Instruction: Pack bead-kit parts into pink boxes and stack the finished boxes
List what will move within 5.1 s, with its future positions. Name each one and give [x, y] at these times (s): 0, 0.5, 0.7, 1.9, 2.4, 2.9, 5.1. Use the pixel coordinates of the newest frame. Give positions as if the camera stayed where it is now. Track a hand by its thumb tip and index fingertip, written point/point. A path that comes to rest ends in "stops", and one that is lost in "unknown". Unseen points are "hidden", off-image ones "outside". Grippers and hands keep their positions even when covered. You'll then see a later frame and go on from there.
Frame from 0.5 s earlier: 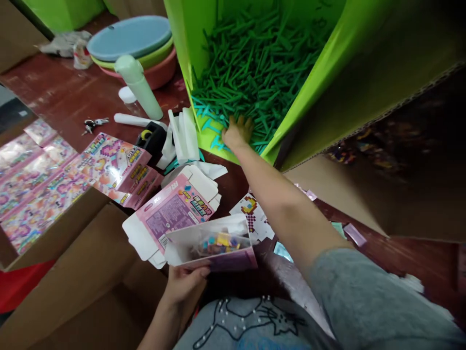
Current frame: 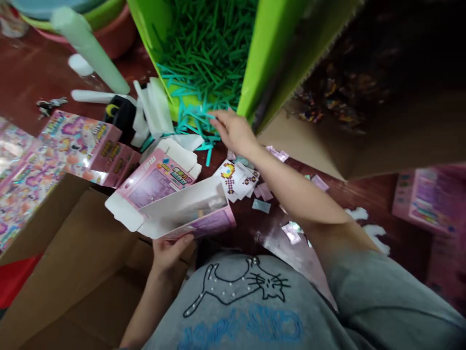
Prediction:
pink bead-kit box: [191, 214] [251, 237] [304, 257] outside outside [414, 328] hidden
teal plastic tool: [208, 117] [266, 183] outside [393, 267] hidden hidden hidden
right hand: [213, 123]/[206, 119] [268, 192]/[271, 186] [340, 208]/[333, 204] [405, 296]/[404, 255] unknown

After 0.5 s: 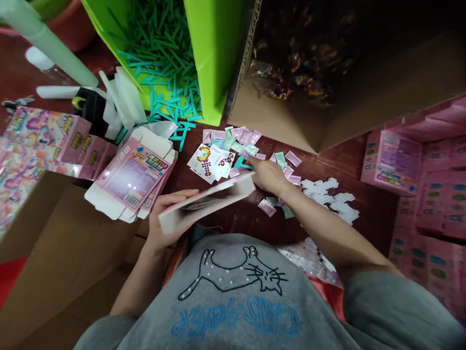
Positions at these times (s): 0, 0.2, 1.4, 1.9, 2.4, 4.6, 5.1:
pink bead-kit box: [204, 199] [237, 203] [418, 250] [353, 249] [319, 248] hidden [421, 166]
pink bead-kit box: [131, 178] [131, 178] hidden hidden hidden [131, 177] [234, 203]
teal plastic tool: [242, 163] [375, 155] [326, 211] hidden hidden hidden hidden
right hand: [244, 171]/[248, 166] [287, 169]/[283, 167] [339, 236]/[338, 201] unknown

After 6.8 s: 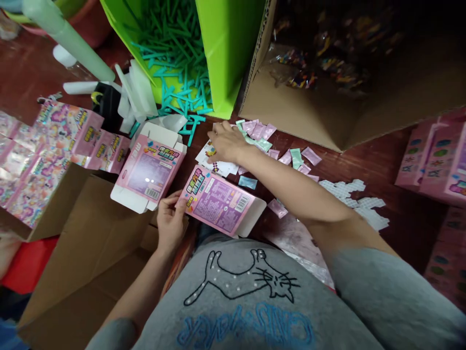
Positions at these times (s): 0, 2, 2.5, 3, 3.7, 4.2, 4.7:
pink bead-kit box: [218, 201] [234, 211] [222, 222] [224, 206] [231, 214] [247, 221] [264, 207]
bag of colorful beads: hidden [302, 169] [331, 250] [326, 225] [355, 216] [293, 183] [293, 160]
printed pattern card: [212, 156] [326, 176] [353, 248] [320, 246] [340, 247] [328, 219] [325, 198]
white plastic pegboard: hidden hidden hidden [371, 217] [336, 195] [272, 183] hidden
left hand: [182, 199]/[177, 202] [227, 209]/[231, 185] [224, 221]/[228, 200] [219, 210]/[207, 186] [221, 217]/[217, 191] [240, 224]/[239, 196] [247, 214]/[240, 183]
right hand: [205, 162]/[207, 142] [309, 159]/[292, 155] [343, 232]/[332, 210] [312, 231]/[334, 205] [325, 223]/[335, 203] [281, 205]/[291, 183] [264, 164]/[271, 119]

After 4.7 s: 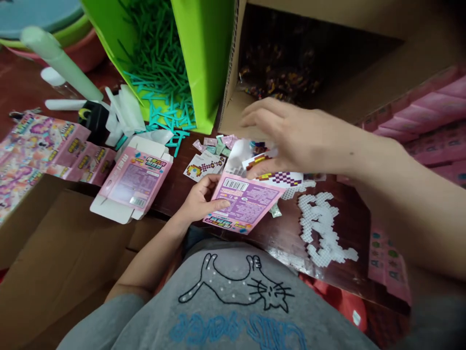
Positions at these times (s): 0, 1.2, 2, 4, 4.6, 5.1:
pink bead-kit box: [244, 199] [204, 192] [196, 184] [213, 198] [244, 208] [237, 182]
bag of colorful beads: [258, 156] [202, 179] [180, 181] [217, 198] hidden hidden
teal plastic tool: hidden hidden hidden [234, 146] [232, 145] [297, 146]
left hand: [230, 206]/[223, 182] [197, 202]/[192, 187] [198, 208]/[182, 183] [209, 216]/[197, 194] [232, 226]/[230, 196] [231, 205]/[217, 186]
right hand: [239, 160]/[241, 128] [204, 188]/[210, 161] [205, 184]/[204, 193] [236, 151]/[231, 146] [235, 148]/[228, 142] [251, 156]/[258, 147]

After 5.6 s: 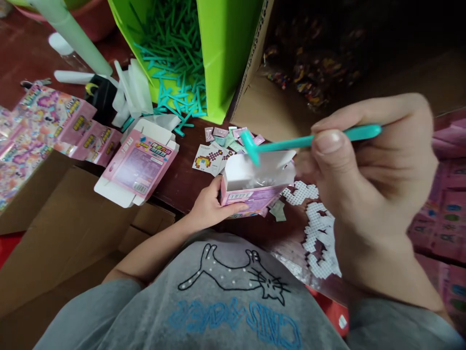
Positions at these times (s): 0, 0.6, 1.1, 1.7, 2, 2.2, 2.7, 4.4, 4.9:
pink bead-kit box: [256, 187] [256, 197] [269, 196] [274, 201] [268, 204] [262, 218] [269, 229] [455, 164] [439, 172]
pink bead-kit box: [137, 163] [137, 163] [137, 163] [137, 163] [137, 163] [137, 163] [137, 163] [141, 157] [248, 196]
teal plastic tool: [306, 142] [243, 193] [256, 195] hidden hidden hidden hidden hidden hidden
left hand: [245, 209]/[233, 184] [249, 220]/[240, 195] [256, 216]/[250, 187] [260, 219]/[253, 184] [251, 207]/[237, 172] [246, 205]/[243, 194] [251, 203]/[244, 196] [149, 149]/[113, 141] [240, 190]/[234, 163]
right hand: [313, 142]/[298, 135] [256, 198]/[254, 198] [278, 204]/[258, 204] [274, 199]/[252, 198] [287, 198]/[304, 169] [278, 207]/[277, 195] [279, 209]/[277, 207] [395, 174]/[427, 170] [263, 181]/[255, 169]

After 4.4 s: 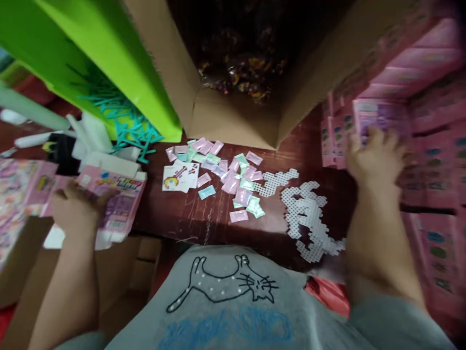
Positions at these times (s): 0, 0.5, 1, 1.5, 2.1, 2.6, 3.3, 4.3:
pink bead-kit box: [382, 126] [376, 136] stops
pink bead-kit box: [108, 199] [210, 209] [216, 206] [222, 218] [224, 220] [177, 224] stops
printed pattern card: [176, 178] [176, 178] [176, 178] [176, 178] [176, 178] [176, 178] [176, 178] [159, 167]
white plastic pegboard: [277, 181] [277, 181] [277, 181] [277, 181] [277, 181] [269, 191] [203, 178] [220, 140]
left hand: [112, 190]/[74, 194] [196, 207]/[187, 183] [206, 212]/[191, 177] [203, 198]/[205, 192] [211, 209]/[210, 201] [146, 221]/[141, 218] [169, 173]/[166, 160] [150, 167]/[155, 169]
right hand: [345, 146]/[370, 135] [212, 193]/[201, 184] [229, 191]/[228, 167] [238, 205]/[232, 189] [244, 208]/[236, 198] [266, 196]/[269, 180] [194, 188]/[205, 181] [214, 145]/[221, 141]

